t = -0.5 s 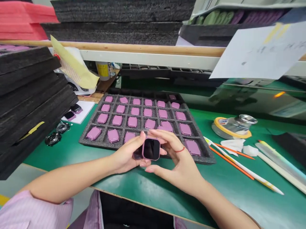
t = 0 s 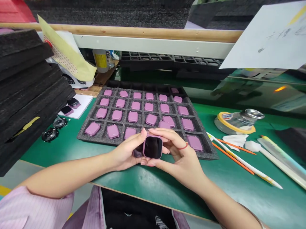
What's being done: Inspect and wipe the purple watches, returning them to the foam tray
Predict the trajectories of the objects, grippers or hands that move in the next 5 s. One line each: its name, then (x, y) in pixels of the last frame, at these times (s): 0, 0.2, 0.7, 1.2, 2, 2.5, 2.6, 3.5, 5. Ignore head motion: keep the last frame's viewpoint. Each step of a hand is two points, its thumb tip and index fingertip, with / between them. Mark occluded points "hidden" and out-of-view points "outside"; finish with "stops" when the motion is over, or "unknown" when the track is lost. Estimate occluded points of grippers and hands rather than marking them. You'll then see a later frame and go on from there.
purple smartwatch: (153, 148) (154, 148) (153, 150) (151, 149) (152, 150) (169, 121) (166, 126) stops
purple smartwatch: (138, 152) (138, 153) (138, 154) hidden hidden (143, 169) (144, 164) (150, 149) (151, 151)
left hand: (152, 129)/(164, 144) (151, 129)/(164, 145) (150, 132)/(165, 145) (151, 131)/(163, 147) (151, 128)/(159, 146) (162, 147)/(154, 176) (158, 139)/(156, 171) (148, 125)/(161, 146) (147, 126)/(155, 147)
right hand: (146, 161)/(151, 133) (146, 162)/(150, 134) (173, 146)/(175, 144) (153, 165)/(150, 154) (151, 157)/(152, 136) (163, 126)/(168, 117) (163, 130)/(166, 118) (177, 132)/(178, 137) (145, 164)/(153, 139)

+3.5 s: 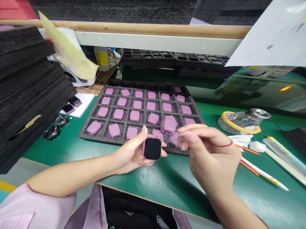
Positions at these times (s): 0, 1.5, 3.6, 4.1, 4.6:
right hand: (181, 131)/(182, 137) (148, 164)/(156, 138) (130, 76)/(132, 74) (104, 87)/(106, 82) (199, 88)/(192, 88)

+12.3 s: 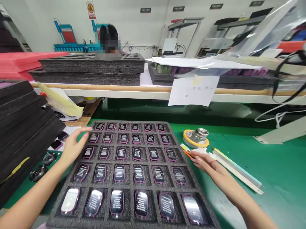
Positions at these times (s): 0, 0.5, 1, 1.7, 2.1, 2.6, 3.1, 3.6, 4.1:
foam tray of face-up purple watches: (130, 167) (129, 157) stops
left hand: (85, 134)/(87, 130) (122, 135)/(121, 125) (120, 134)/(118, 124) (106, 133)/(106, 126) (96, 130)/(99, 127) (97, 132)/(100, 128) (103, 133)/(104, 128) (124, 154)/(127, 137) (133, 148)/(133, 135)
right hand: (198, 155)/(187, 153) (136, 138)/(136, 126) (144, 136)/(146, 125) (155, 132)/(158, 121) (158, 130)/(161, 122) (149, 130)/(149, 120) (166, 141)/(162, 134) (154, 147)/(153, 134) (166, 141)/(166, 133)

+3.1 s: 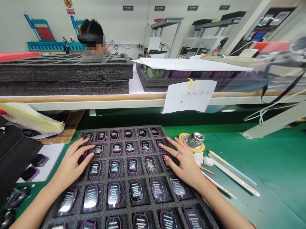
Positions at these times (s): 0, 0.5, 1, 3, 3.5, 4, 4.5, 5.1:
left hand: (92, 154)/(94, 146) (120, 180)/(122, 156) (130, 171)/(128, 151) (57, 144)/(62, 144) (80, 150)/(85, 141) (84, 152)/(85, 140) (78, 152)/(81, 138) (78, 152)/(81, 139)
right hand: (165, 155)/(160, 145) (154, 165)/(150, 147) (165, 156)/(164, 144) unknown

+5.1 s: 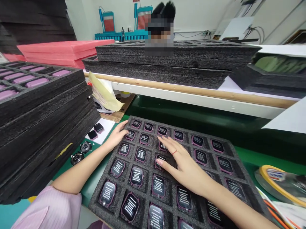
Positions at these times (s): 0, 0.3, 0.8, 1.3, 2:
left hand: (127, 130)/(130, 119) (136, 139)/(142, 129) (168, 163)/(168, 145) (165, 174)/(164, 156) (165, 191)/(165, 163)
right hand: (159, 159)/(159, 137) (186, 168)/(183, 149) (188, 168)/(186, 150) (186, 170)/(185, 150) (193, 201)/(187, 171)

